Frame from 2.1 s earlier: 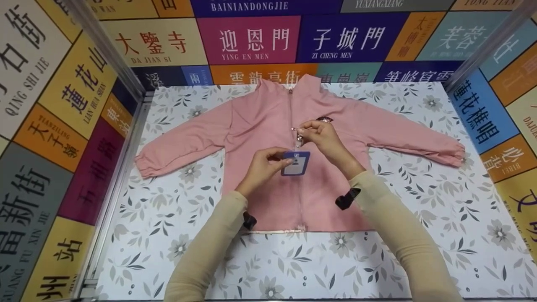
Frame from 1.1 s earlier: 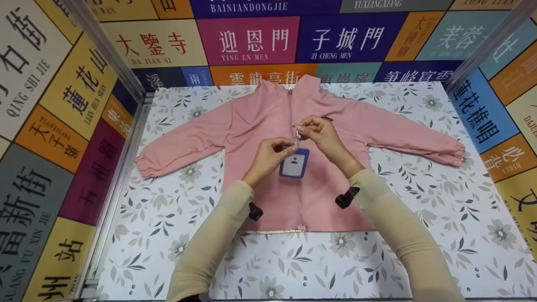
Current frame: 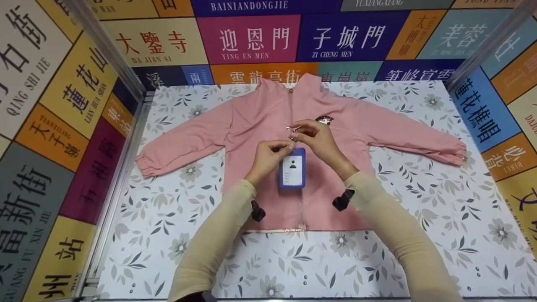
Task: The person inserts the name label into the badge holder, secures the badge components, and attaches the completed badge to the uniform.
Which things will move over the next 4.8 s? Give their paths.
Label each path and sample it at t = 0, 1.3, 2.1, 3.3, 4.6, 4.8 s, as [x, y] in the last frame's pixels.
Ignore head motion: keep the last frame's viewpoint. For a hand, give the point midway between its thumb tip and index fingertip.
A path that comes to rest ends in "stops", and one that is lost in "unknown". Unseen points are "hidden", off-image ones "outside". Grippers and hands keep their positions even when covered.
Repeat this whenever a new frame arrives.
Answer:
blue badge holder with metal clip: [292, 168] [281, 168] [266, 165] [264, 162] stops
left hand: [299, 141] [273, 137] [253, 123] [252, 123] [255, 121] [256, 121]
right hand: [297, 127] [284, 130] [268, 128] stops

